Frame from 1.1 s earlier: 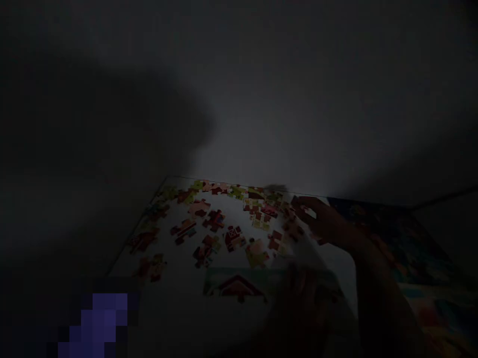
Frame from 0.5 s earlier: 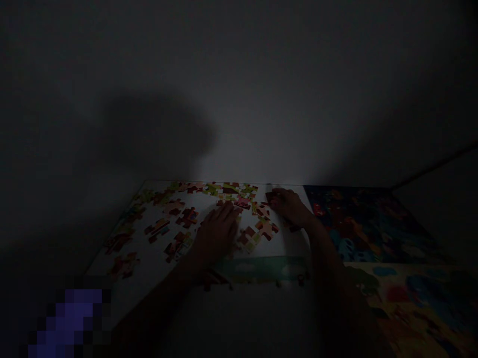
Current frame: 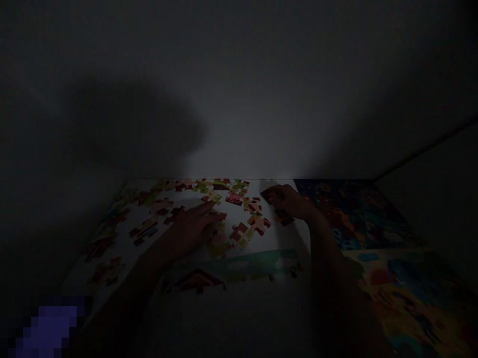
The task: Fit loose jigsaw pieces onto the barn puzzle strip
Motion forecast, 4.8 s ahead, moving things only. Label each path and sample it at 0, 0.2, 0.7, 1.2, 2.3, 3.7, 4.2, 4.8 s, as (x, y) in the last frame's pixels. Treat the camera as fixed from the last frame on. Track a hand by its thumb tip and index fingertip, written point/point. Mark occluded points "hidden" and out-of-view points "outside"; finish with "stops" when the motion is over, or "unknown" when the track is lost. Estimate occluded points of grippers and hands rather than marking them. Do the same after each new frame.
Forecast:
green jigsaw piece with red tractor detail: (240, 187) (240, 187) (240, 187) (240, 187) (252, 189) (297, 281) stops
left hand: (211, 223)/(222, 217) (212, 226)/(225, 217) (212, 227)/(221, 216) (210, 226)/(216, 215) (212, 226)/(216, 216) (288, 293)/(293, 276) (276, 294)/(287, 274) (278, 289)/(290, 270)
right hand: (275, 200)/(266, 193) (269, 195)/(260, 188) (247, 201)/(238, 200) (252, 201)/(248, 195) (248, 186)/(249, 181) (299, 290)/(295, 274) (334, 306)/(326, 288) (347, 317)/(336, 304)

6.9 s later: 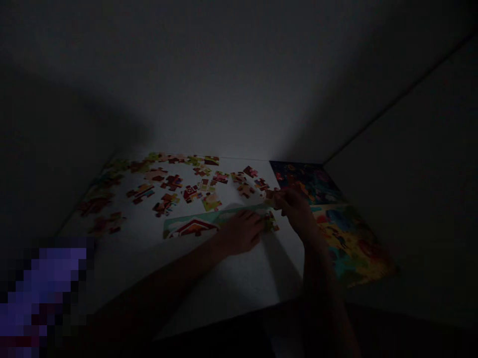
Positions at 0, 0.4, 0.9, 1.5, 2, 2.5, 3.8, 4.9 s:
red and yellow-green jigsaw piece: (272, 199) (271, 238) (272, 237) (275, 239) (276, 240) (275, 251) (274, 241) hidden
right hand: (273, 197)/(273, 200) (276, 235)/(278, 233) (277, 237)/(273, 234) (269, 244)/(283, 235) (272, 248)/(283, 237) (273, 258)/(279, 243) (273, 249)/(280, 232) (222, 197)/(217, 191)

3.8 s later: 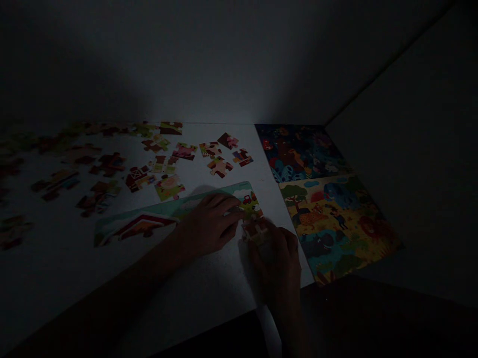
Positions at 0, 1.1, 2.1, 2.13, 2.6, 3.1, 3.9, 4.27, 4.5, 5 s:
red and yellow-green jigsaw piece: (255, 233) hidden hidden hidden hidden hidden hidden hidden hidden (208, 257)
yellow-green and peach jigsaw piece: (210, 150) (210, 150) (210, 150) (210, 150) (210, 150) (210, 150) (210, 150) (211, 154) (221, 141) (261, 230)
left hand: (235, 223)/(244, 217) (237, 232)/(240, 218) (237, 231)/(232, 225) (236, 230)/(233, 224) (236, 230)/(237, 220) (236, 229)/(238, 219) (235, 229)/(238, 220) (235, 228)/(238, 219) (234, 229)/(237, 221) (232, 223)/(243, 219)
right hand: (253, 243)/(263, 221) (180, 182)/(173, 174) (184, 153)/(185, 145) (190, 152)/(189, 144) (226, 140)/(220, 137) (227, 142)/(223, 136) (219, 146)/(216, 137) (213, 157)/(217, 148) (222, 139)/(222, 126) (266, 226)/(277, 224)

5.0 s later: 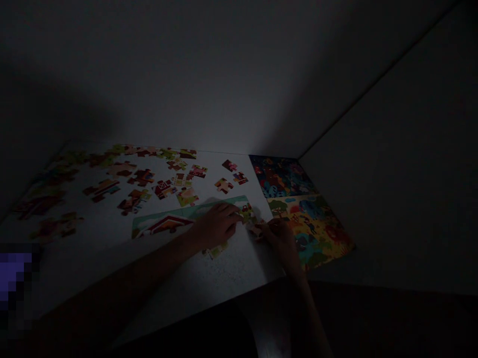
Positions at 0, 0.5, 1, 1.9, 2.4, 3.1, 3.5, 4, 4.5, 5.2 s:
red and yellow-green jigsaw piece: (215, 250) (215, 250) (215, 250) (212, 245) (258, 248) stops
left hand: (234, 223)/(242, 222) (235, 223)/(243, 221) (235, 223)/(243, 220) (220, 206)/(227, 203) (239, 234)/(248, 231) (243, 235)/(249, 231) (243, 237)/(249, 232) (242, 238)/(247, 234) (246, 244)/(257, 237) (242, 241)/(258, 236)
right hand: (259, 224)/(267, 225) (256, 226)/(257, 223) (256, 225)/(256, 226) (207, 257)/(213, 240) (255, 254)/(262, 241) (255, 252)/(262, 238) (255, 255)/(259, 238) stops

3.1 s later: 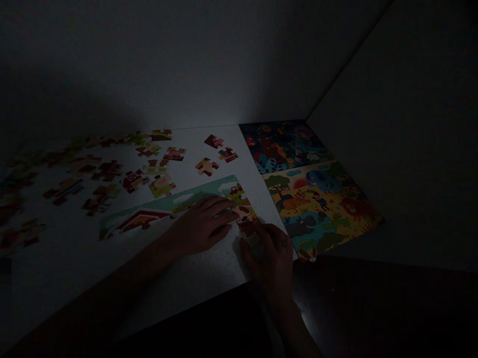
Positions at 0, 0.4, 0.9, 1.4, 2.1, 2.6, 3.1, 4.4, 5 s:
red and yellow-green jigsaw piece: (249, 232) (247, 231) (248, 232) (248, 231) (247, 233) (248, 233) (249, 234) (195, 156) (194, 151)
left hand: (228, 224)/(238, 218) (228, 226)/(237, 219) (227, 227)/(235, 221) (232, 234)/(246, 224) (228, 230)/(247, 222) (230, 231)/(249, 221) (231, 229)/(249, 220) (233, 237)/(243, 228) (231, 234)/(241, 225)
right hand: (245, 241)/(253, 224) (246, 244)/(250, 224) (249, 243)/(249, 225) (248, 243)/(245, 224) (249, 244)/(249, 226) (253, 244)/(250, 224) (251, 247)/(248, 224) (198, 152)/(200, 147) (212, 176)/(200, 168)

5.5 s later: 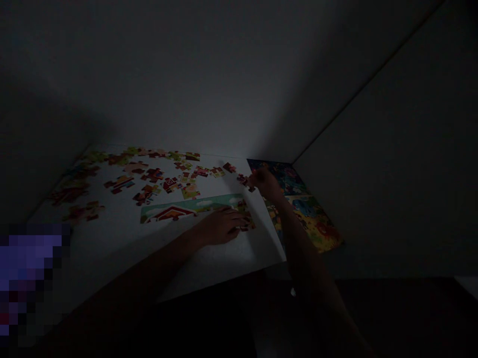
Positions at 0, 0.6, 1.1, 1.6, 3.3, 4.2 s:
red and yellow-green jigsaw piece: (217, 172) (217, 172) (217, 172) (217, 172) hidden (242, 249)
peach and maroon jigsaw piece: (250, 183) (254, 233) (253, 234) (247, 233) (241, 234) (241, 234)
left hand: (237, 230)/(250, 228) (240, 229)/(249, 225) (241, 230)/(250, 227) (188, 204)/(193, 198) (191, 196)/(193, 196) (233, 241)/(241, 236)
right hand: (250, 180)/(254, 182) (253, 231)/(256, 233) (255, 235)/(254, 236) (243, 241)/(245, 225) unknown

